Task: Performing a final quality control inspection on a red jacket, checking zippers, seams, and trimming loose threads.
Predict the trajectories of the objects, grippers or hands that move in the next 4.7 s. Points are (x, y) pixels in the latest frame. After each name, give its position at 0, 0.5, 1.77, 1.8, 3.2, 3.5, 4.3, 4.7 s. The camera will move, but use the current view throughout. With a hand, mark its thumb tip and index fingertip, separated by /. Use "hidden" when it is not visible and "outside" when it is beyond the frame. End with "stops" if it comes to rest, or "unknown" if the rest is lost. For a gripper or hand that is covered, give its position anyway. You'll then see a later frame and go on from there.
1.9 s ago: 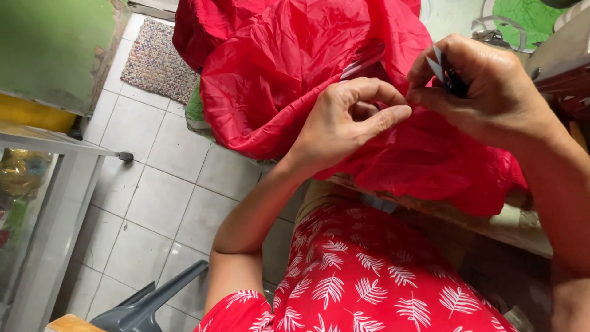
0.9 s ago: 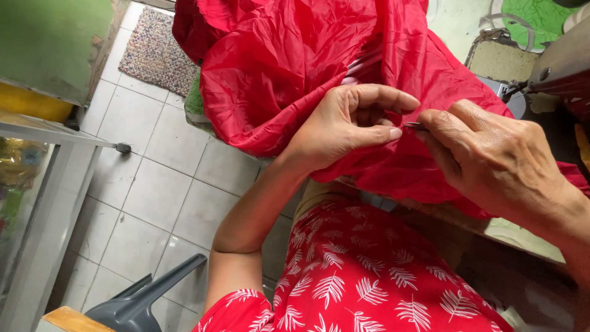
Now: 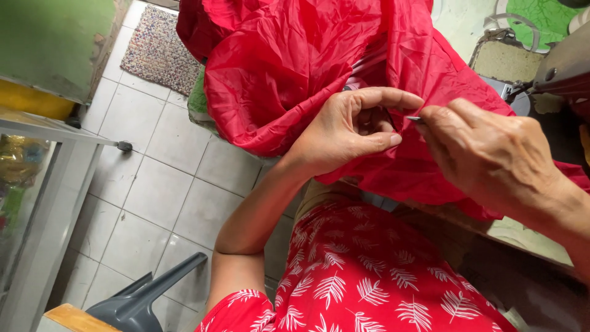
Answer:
red jacket: (348, 63) (348, 62) (354, 68) (352, 68) (339, 75) stops
thread snips: (419, 121) (465, 103) (456, 95) (462, 96) (404, 138) (409, 136) (403, 138) (447, 116)
left hand: (401, 139)/(420, 106) (411, 130)/(426, 124) (402, 142)/(414, 134) (401, 142)/(415, 134) (393, 140)/(410, 122) (393, 143)/(409, 121) (392, 144)/(412, 123) (392, 152)/(413, 115)
right hand: (422, 128)/(428, 116) (435, 113)/(447, 71) (430, 112)/(438, 91) (435, 114)/(444, 92) (423, 133)/(413, 132) (420, 135)/(419, 130) (414, 139)/(417, 139) (415, 127)/(421, 111)

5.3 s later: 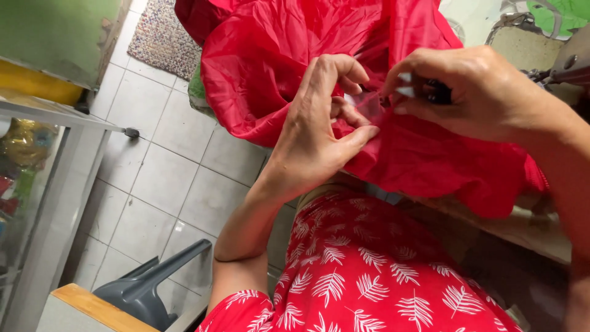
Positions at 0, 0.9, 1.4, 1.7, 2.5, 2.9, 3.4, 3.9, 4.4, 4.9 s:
red jacket: (346, 48) (351, 54) (351, 56) (352, 57) (352, 61) (352, 61) (355, 61) (360, 64) (363, 63) (358, 65)
thread snips: (428, 90) (443, 152) (423, 128) (420, 130) (421, 134) (415, 137) (451, 141) (453, 107) (457, 119) (456, 161)
left hand: (369, 126)/(364, 84) (410, 126)/(426, 108) (410, 132)/(428, 109) (408, 132)/(428, 110) (404, 147)/(428, 107) (406, 147)/(430, 109) (393, 152)/(417, 101) (395, 134)/(410, 123) (425, 136)/(418, 120) (407, 135)/(425, 138)
right hand: (401, 107)/(390, 90) (419, 173)/(431, 127) (430, 137)/(434, 122) (424, 139)/(431, 123) (426, 143)/(432, 125) (423, 143)/(432, 136) (433, 143)/(412, 126) (424, 113)/(433, 100) (428, 122)/(433, 107) (431, 167)/(435, 146)

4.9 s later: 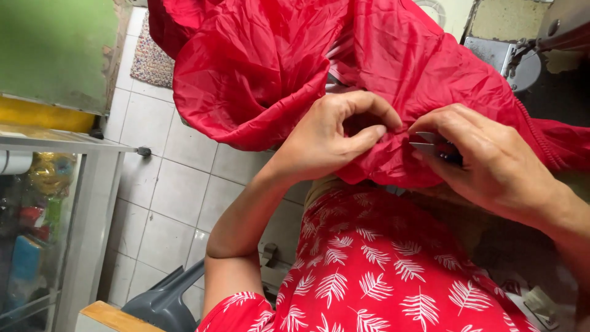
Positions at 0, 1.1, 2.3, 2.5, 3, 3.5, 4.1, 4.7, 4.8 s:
thread snips: (439, 148) (421, 179) (392, 134) (390, 135) (399, 130) (400, 140) (398, 141) (390, 144) (390, 146)
left hand: (382, 128)/(400, 129) (384, 137)/(396, 129) (375, 141)/(392, 121) (373, 142)/(394, 122) (376, 151)/(396, 119) (373, 153)/(398, 118) (376, 154)/(402, 117) (377, 157)/(407, 119) (377, 160)/(409, 118)
right hand: (415, 157)/(416, 135) (417, 184)/(396, 141) (402, 138)/(403, 128) (398, 142)/(403, 131) (400, 139)/(409, 130) (403, 146)/(409, 133) (402, 147)/(406, 134) (399, 141)/(410, 148) (400, 143)/(410, 147)

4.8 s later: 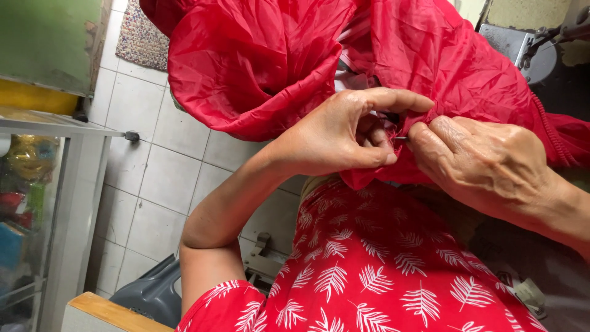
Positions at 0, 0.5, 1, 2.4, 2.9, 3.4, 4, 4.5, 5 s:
thread snips: (404, 138) (434, 100) (474, 73) (425, 131) (423, 132) (430, 129) (419, 137) (419, 134) (459, 90)
left hand: (392, 153)/(429, 109) (374, 145)/(390, 105) (428, 121)/(423, 106) (413, 139)/(431, 116) (401, 138)/(432, 120) (397, 143)/(432, 111) (392, 141)/(433, 113) (390, 143)/(435, 110) (383, 140)/(397, 116)
right hand: (414, 135)/(424, 140) (414, 115)/(403, 80) (428, 92)/(441, 69) (433, 137)/(432, 122) (435, 139)/(435, 129) (434, 135)/(437, 123) (435, 141)/(435, 132) (429, 138)/(432, 129) (420, 118)/(421, 92)

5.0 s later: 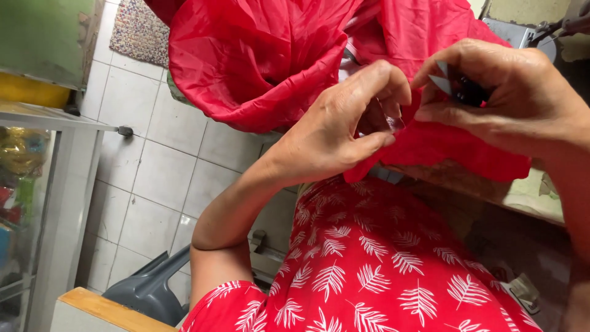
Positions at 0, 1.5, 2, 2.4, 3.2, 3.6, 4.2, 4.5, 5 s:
thread snips: (459, 87) (427, 127) (421, 127) (418, 127) (419, 131) (423, 130) (460, 108) (478, 98) (496, 85)
left hand: (384, 135)/(399, 111) (407, 127)/(429, 110) (400, 129)/(430, 116) (402, 133)/(431, 109) (402, 136)/(437, 111) (402, 137)/(439, 111) (397, 139)/(420, 114) (421, 134)/(424, 119) (405, 141)/(454, 126)
right hand: (420, 115)/(422, 89) (430, 134)/(438, 122) (430, 134)/(435, 122) (431, 130)/(439, 131) (429, 132)/(439, 138) (430, 134)/(442, 129) (433, 116)/(446, 88) (447, 101)/(458, 91) (456, 88)/(476, 77)

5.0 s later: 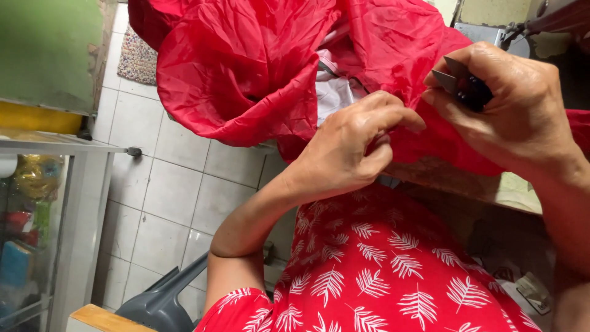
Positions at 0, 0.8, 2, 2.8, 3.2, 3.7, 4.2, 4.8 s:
thread snips: (463, 85) (431, 124) (424, 128) (407, 135) (442, 117) (459, 78) (501, 131) (458, 80)
left hand: (380, 143)/(422, 127) (399, 131)/(416, 112) (393, 141)/(421, 107) (396, 143)/(427, 108) (384, 152)/(402, 118) (375, 133)/(398, 125) (393, 162)/(416, 152) (408, 112)/(425, 99)
right hand: (427, 90)/(443, 79) (423, 140)/(434, 115) (426, 131)/(435, 130) (416, 136)/(430, 143) (410, 132)/(401, 73) (416, 101)/(427, 87) (453, 140)/(474, 86) (463, 89)/(460, 73)

